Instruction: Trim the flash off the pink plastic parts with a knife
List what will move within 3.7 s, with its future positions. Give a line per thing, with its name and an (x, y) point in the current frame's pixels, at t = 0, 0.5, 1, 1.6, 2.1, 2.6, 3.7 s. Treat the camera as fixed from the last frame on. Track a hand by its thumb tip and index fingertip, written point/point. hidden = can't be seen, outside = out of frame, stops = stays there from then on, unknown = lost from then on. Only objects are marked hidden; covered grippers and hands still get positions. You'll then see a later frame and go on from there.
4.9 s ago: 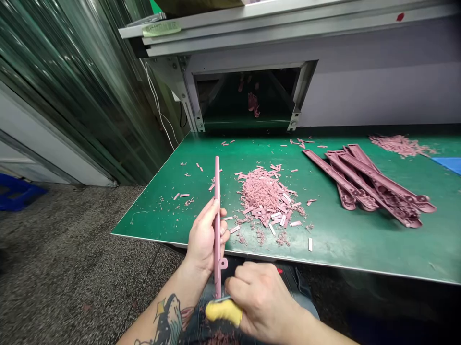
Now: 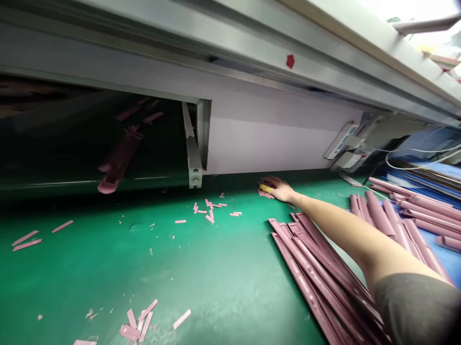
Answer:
pile of pink plastic scraps: (267, 193) (178, 231) (165, 271) (164, 274) (160, 269) (157, 278) outside
right hand: (264, 188)/(264, 182) (176, 253)/(177, 217) (211, 188)/(211, 180) (190, 250)/(185, 225) (248, 196)/(252, 190) (128, 283)/(141, 232) outside

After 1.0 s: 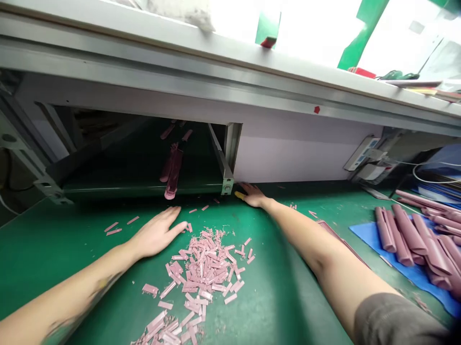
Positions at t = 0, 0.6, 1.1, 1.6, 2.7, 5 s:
long pink plastic part: (174, 174) (174, 174) (174, 174) (174, 174) (174, 174) (169, 184)
pile of pink plastic scraps: (206, 263) (204, 266) (198, 263) (198, 269) outside outside
left hand: (185, 223)/(185, 210) (208, 229)/(215, 216) unknown
right hand: (238, 195)/(237, 188) (232, 244)/(224, 224) (272, 203)/(275, 198) (188, 264)/(190, 228) outside/(122, 325) (144, 198)/(153, 192)

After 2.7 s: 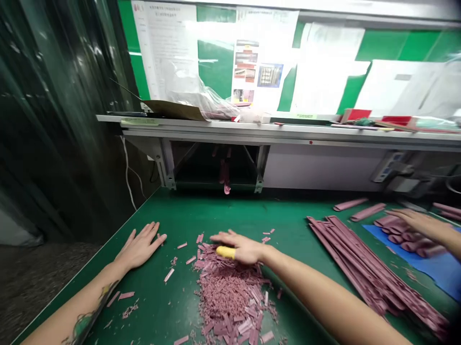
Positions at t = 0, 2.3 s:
pile of pink plastic scraps: (225, 264) (215, 269)
left hand: (163, 242)/(161, 227) (173, 248)/(174, 239)
right hand: (225, 247)/(219, 233) (220, 186)/(221, 185)

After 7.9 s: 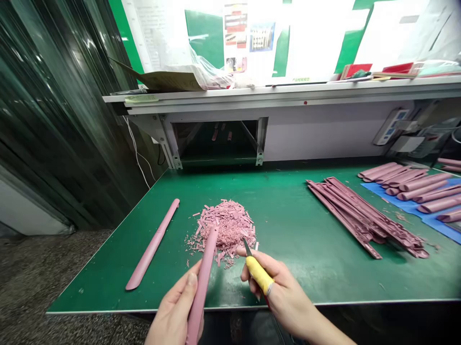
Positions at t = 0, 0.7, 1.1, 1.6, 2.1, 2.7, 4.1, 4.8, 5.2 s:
red-handled trimming knife: (254, 264) (242, 263) (239, 273) (235, 287) (272, 224) (245, 248) (243, 252) (243, 258) (254, 278)
long pink plastic part: (200, 299) (215, 315) (188, 295) (209, 295) (230, 292) (215, 305) (216, 295) (215, 302) (189, 297)
left hand: (200, 270)/(206, 263) (216, 275)/(224, 269) (188, 226)/(200, 224) (212, 242)/(217, 236) (230, 267)/(235, 256) (222, 267)/(225, 258) (217, 275)/(222, 260) (216, 279)/(220, 264) (190, 247)/(194, 231)
right hand: (247, 264)/(234, 257) (225, 268)/(241, 273) unknown

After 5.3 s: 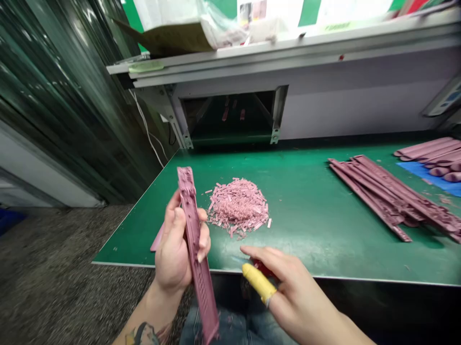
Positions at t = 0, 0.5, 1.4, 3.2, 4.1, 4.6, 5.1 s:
red-handled trimming knife: (261, 266) (256, 286) (270, 257) (255, 258) (248, 308) (244, 322) (237, 308)
long pink plastic part: (197, 251) (156, 233) hidden hidden (212, 246) (215, 250) (213, 241)
left hand: (181, 209)/(185, 191) (187, 281)/(189, 222) unknown
right hand: (254, 274)/(237, 253) (235, 289)/(229, 293) (264, 268)/(252, 265) (236, 253)/(245, 269) (215, 341)/(236, 328) outside/(232, 338) (241, 327)/(229, 298)

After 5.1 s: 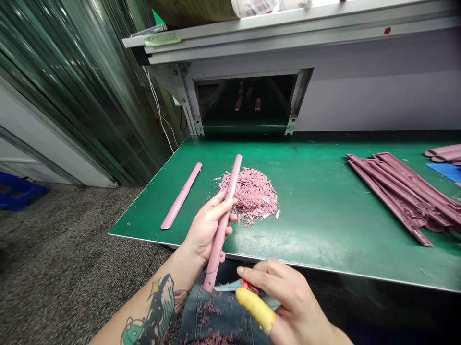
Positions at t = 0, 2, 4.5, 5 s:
red-handled trimming knife: (245, 286) (343, 254) (315, 239) (309, 232)
right hand: (248, 302)/(238, 276) (343, 254)/(327, 249) (292, 244)/(284, 228) (298, 243)/(293, 237)

